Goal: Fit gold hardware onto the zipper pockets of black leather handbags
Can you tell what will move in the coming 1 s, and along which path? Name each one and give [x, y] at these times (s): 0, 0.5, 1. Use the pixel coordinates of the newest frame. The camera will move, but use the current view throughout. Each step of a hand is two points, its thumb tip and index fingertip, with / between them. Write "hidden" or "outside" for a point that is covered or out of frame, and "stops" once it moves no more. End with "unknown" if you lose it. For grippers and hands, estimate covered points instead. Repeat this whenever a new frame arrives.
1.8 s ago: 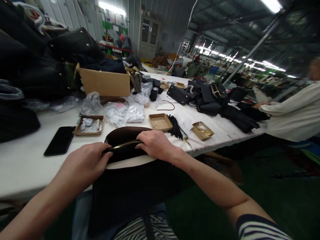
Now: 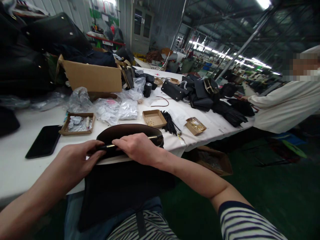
left hand: [105, 152]/[105, 146] [99, 155]/[103, 157] [99, 163]/[97, 140]
right hand: [121, 147]/[118, 147] [108, 156]/[106, 151] [107, 153]/[107, 152]

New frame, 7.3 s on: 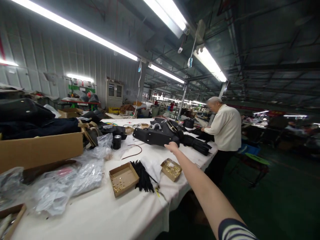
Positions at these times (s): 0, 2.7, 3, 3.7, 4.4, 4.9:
right hand: [165, 143]/[168, 142] outside unknown

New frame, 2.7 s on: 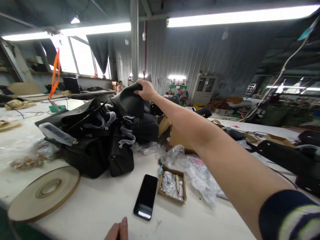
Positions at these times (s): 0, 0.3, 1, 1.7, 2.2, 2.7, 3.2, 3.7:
black leather handbag: [129, 102] [166, 92] outside outside outside outside outside outside
right hand: [136, 93]/[137, 90] [178, 68]/[180, 63] unknown

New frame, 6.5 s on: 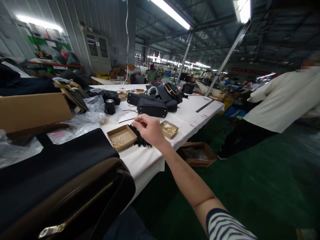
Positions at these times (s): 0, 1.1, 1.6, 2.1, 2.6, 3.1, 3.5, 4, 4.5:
black leather handbag: hidden hidden hidden hidden [47, 230] [47, 233] [45, 230] [39, 235] [29, 239]
small gold hardware piece: hidden hidden hidden [119, 124] outside outside outside outside outside
right hand: [132, 124]/[133, 123] [117, 146]/[119, 148] [116, 140]/[118, 144] [115, 119]/[117, 119] outside outside outside outside outside

